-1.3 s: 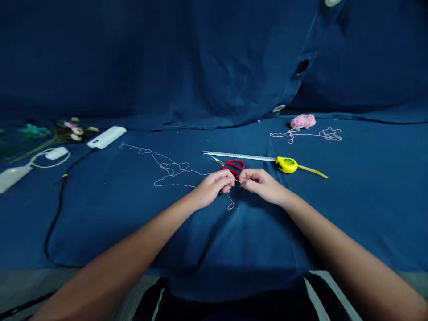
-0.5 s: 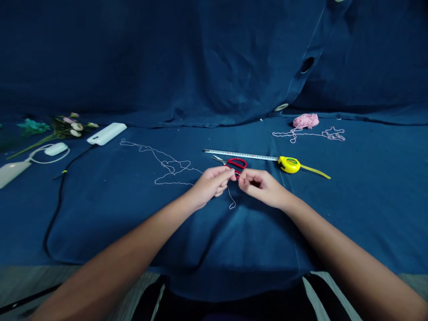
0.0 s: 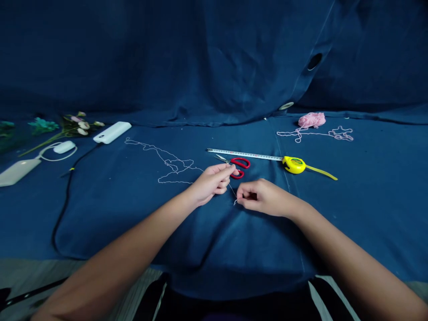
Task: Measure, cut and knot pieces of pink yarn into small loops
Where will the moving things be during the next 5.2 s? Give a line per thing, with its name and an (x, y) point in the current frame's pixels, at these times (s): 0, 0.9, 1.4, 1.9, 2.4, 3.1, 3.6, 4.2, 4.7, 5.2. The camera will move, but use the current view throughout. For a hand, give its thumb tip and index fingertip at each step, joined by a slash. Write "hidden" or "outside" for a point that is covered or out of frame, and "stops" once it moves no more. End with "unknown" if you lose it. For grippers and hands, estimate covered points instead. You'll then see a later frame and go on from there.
left hand: (237, 167)/(236, 176) (237, 168)/(240, 172) (241, 175)/(241, 178) (241, 173)/(240, 179) (241, 173)/(244, 180) (239, 172)/(243, 181) (238, 170)/(244, 173) (242, 179)/(243, 192) (241, 176)/(242, 188) (242, 178)/(241, 189)
right hand: (243, 203)/(243, 205) (241, 177)/(238, 181) (237, 185)/(238, 191) (247, 178)/(243, 170) (247, 178)/(245, 180) (248, 179)/(248, 182) (245, 181)/(245, 184) (248, 178)/(247, 180) (245, 183)/(241, 186) (243, 185)/(246, 189)

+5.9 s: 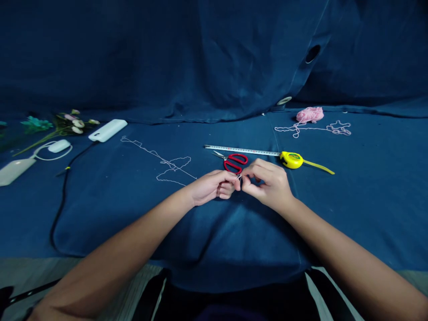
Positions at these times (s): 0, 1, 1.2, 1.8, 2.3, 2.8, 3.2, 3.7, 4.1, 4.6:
left hand: (238, 179)/(236, 191) (238, 179)/(226, 186) (240, 179)/(227, 186) (237, 176)/(229, 186) (237, 177)/(234, 188) (236, 173)/(237, 184) (236, 172)/(239, 176) stops

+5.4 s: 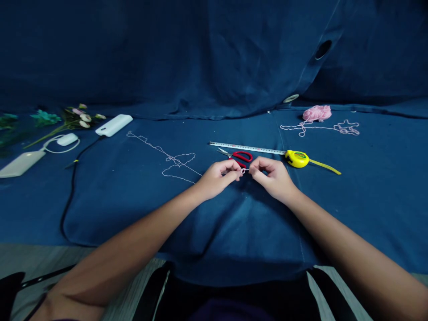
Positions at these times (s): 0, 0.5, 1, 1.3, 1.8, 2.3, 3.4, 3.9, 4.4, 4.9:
right hand: (251, 172)/(254, 176) (251, 173)/(253, 177) (251, 173)/(253, 177) (250, 173)/(251, 179) (247, 171)/(245, 172) stops

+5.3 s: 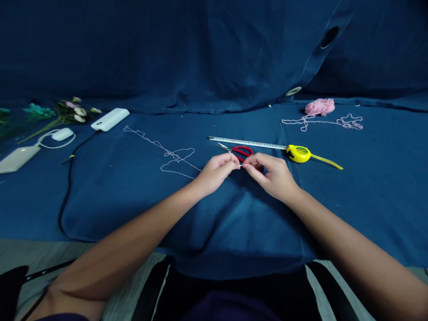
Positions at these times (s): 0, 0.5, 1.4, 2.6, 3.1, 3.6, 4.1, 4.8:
red-handled scissors: (238, 152) (238, 152) (238, 152) (238, 152) (238, 152) (238, 154) (247, 160) (251, 155)
left hand: (239, 164)/(237, 170) (246, 163)/(243, 167) (244, 162)/(240, 171) (241, 159)/(239, 164) (239, 161)/(239, 170) (235, 156)/(227, 167) (240, 156)/(228, 164) (228, 143)/(230, 150)
right hand: (247, 168)/(244, 167) (248, 166)/(246, 167) (242, 172)/(240, 164) (250, 162)/(250, 164) (251, 160)/(246, 160) (246, 159)/(244, 150) (247, 165)/(252, 157) (245, 163)/(243, 162)

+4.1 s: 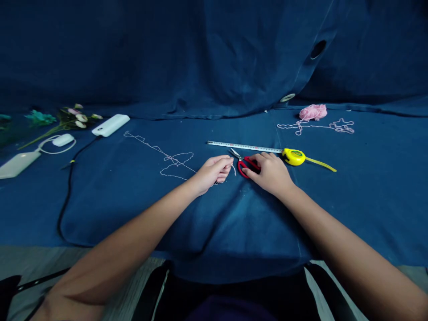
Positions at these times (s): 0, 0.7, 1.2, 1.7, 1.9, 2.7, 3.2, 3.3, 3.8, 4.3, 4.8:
red-handled scissors: (245, 163) (248, 159) (244, 174) (244, 174) (244, 172) (244, 173) (243, 173) (243, 173) (244, 174) (247, 173) (248, 171)
left hand: (237, 159)/(227, 167) (226, 147)/(228, 154) (221, 146)/(224, 150) (224, 148)/(227, 152) (224, 149)/(227, 152) (221, 147)/(228, 143) (226, 147)/(233, 151) (226, 148)/(233, 151) (227, 149)/(230, 157) (232, 153)/(230, 162) (239, 162)/(237, 171)
right hand: (245, 168)/(250, 161) (242, 166)/(241, 165) (238, 174)/(245, 192) (238, 172)/(244, 192) (237, 172)/(243, 191) (237, 173)/(245, 190) (237, 175)/(246, 190) (237, 175)/(247, 190) (239, 175)/(246, 190) (241, 170)/(246, 191) (242, 168)/(246, 187)

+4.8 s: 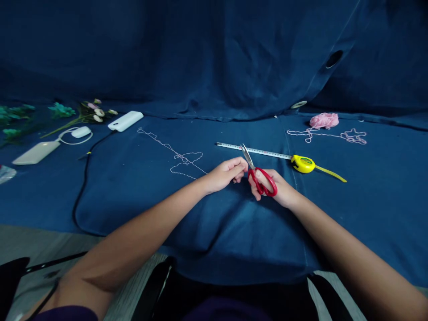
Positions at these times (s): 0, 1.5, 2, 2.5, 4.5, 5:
length of pink yarn: (191, 163) (190, 162) (190, 164) (187, 164) (253, 171) (267, 176)
left hand: (249, 164)/(246, 174) (243, 162)/(248, 173) (248, 168)/(251, 161) (183, 180)/(183, 181) (35, 111)/(47, 120) (53, 119)/(95, 124)
right hand: (253, 171)/(254, 190) (308, 219)/(308, 225) unknown

